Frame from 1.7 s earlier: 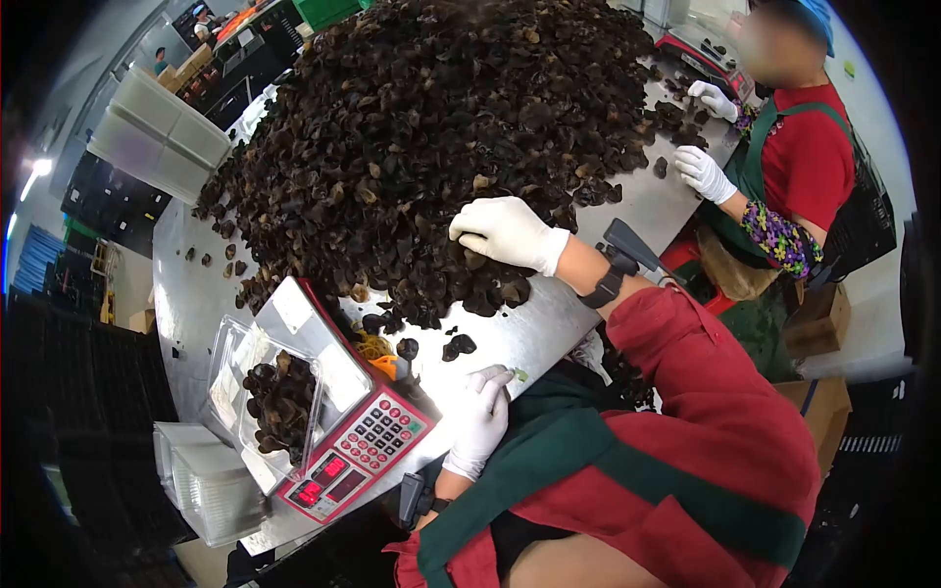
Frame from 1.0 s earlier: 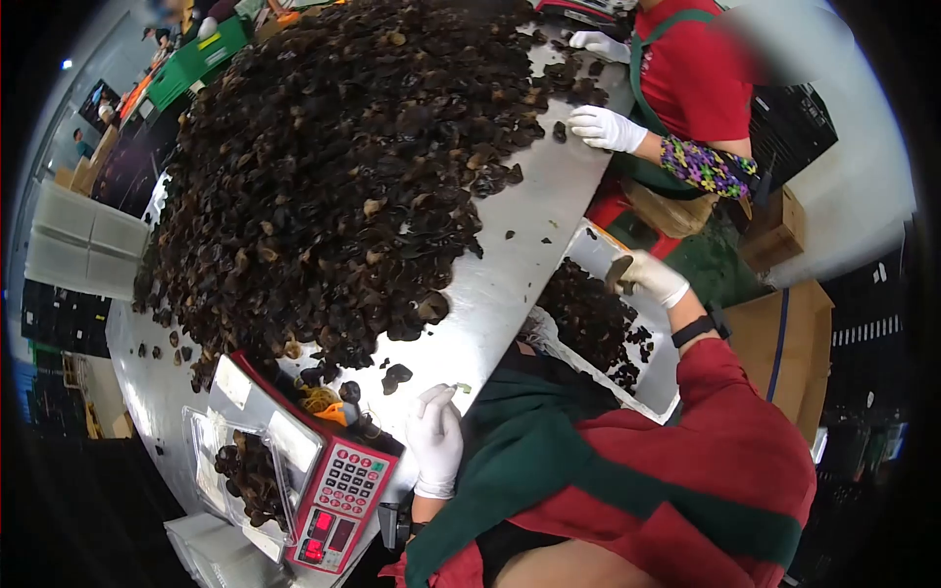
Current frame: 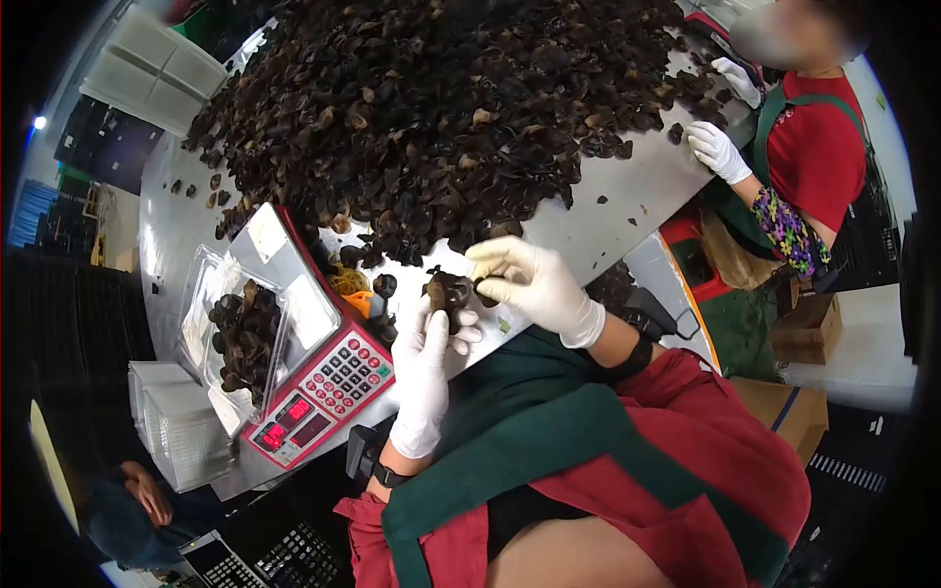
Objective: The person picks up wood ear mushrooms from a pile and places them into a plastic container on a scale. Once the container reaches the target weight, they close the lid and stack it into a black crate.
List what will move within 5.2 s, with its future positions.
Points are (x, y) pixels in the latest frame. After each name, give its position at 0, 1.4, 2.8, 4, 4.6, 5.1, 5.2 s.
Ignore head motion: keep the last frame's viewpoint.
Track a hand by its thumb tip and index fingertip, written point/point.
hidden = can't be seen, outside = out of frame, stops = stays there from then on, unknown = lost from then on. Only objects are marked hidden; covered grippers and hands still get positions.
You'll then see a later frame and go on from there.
handful of wood ear mushrooms: hidden (509, 179) (402, 213) (233, 353) (242, 318) stops
dark wood ear mushroom: hidden hidden hidden hidden (207, 371) (416, 290) (527, 287)
left hand: (439, 311)/(447, 289) (476, 331)/(486, 325) (409, 382)/(413, 364) (189, 370)/(189, 357) (191, 374)/(206, 359) (247, 373)/(217, 338) (243, 371)/(215, 337)
right hand: (483, 281)/(473, 259) (500, 203)/(501, 168) (371, 185)/(351, 201) (221, 345)/(215, 326) (201, 375)/(186, 365) (414, 281)/(400, 285) (533, 276)/(510, 273)

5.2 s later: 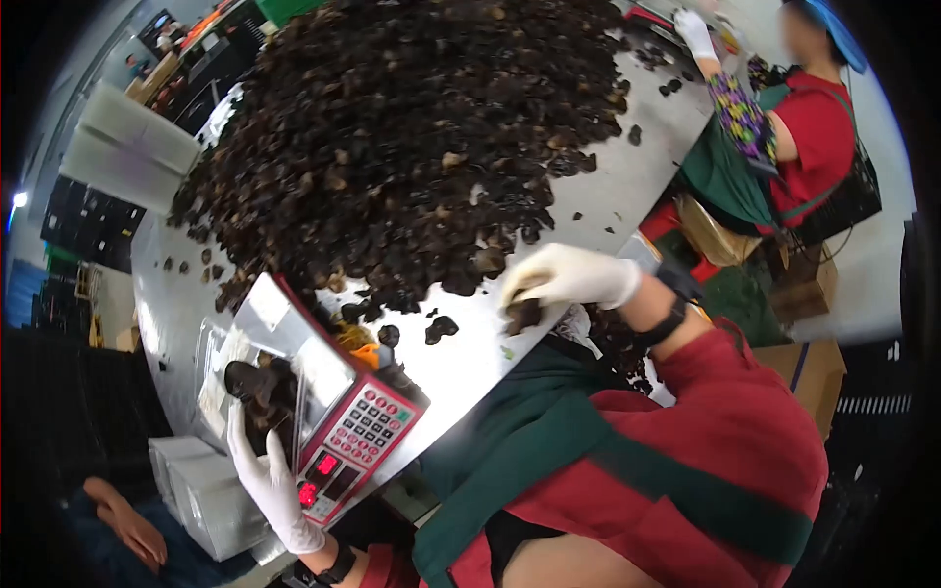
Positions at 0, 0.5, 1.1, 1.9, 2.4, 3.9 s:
dark wood ear mushroom: hidden (493, 259) (493, 264) (467, 367) (452, 377) (467, 369)
left hand: (268, 435)/(235, 406) (456, 384)/(456, 355) (482, 384)/(490, 364) (457, 384)/(446, 360) (438, 397)/(430, 383) (462, 384)/(457, 378)
right hand: (526, 302)/(504, 303) (512, 269)/(491, 249) (498, 258)/(486, 248) (466, 353)/(466, 372) (443, 358)/(447, 369) (466, 360)/(459, 360)

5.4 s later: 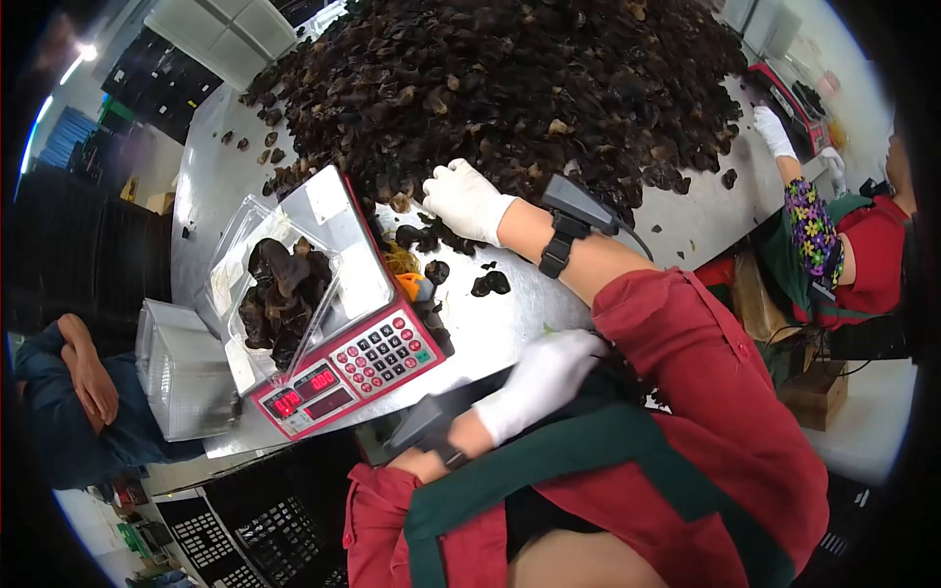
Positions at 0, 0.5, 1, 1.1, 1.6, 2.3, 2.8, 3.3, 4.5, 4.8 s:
left hand: (592, 363)/(599, 354) (607, 378)/(622, 360) (542, 368)/(556, 353) (542, 361)/(555, 344) (533, 347)/(543, 338) (536, 351)/(544, 340) (535, 349)/(543, 340) stops
right hand: (442, 214)/(438, 212) (678, 311)/(674, 305) (668, 340)/(664, 328) (655, 326)/(640, 311) (503, 227)/(485, 191) (530, 228)/(520, 204) (527, 223)/(519, 184) (536, 218)/(533, 209) (542, 162)/(535, 154) (556, 150)/(541, 138)

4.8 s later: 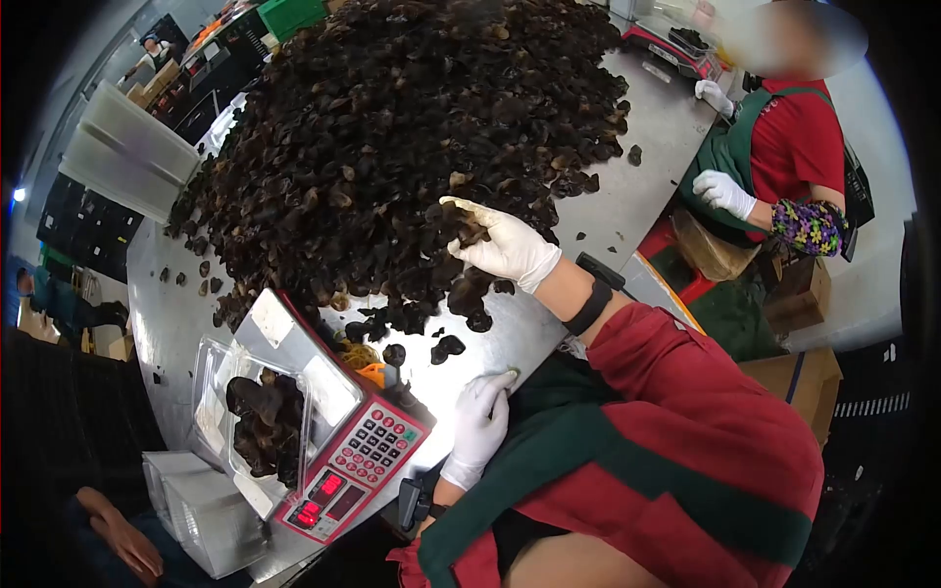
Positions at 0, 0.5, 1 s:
small bunch of wood ear mushrooms: (463, 226) (415, 276) (377, 288)
left hand: (500, 393)/(511, 376) (488, 409)/(496, 395) (359, 498)/(357, 486)
right hand: (459, 205)/(442, 200) (414, 252)/(398, 258) (361, 291)/(359, 285)

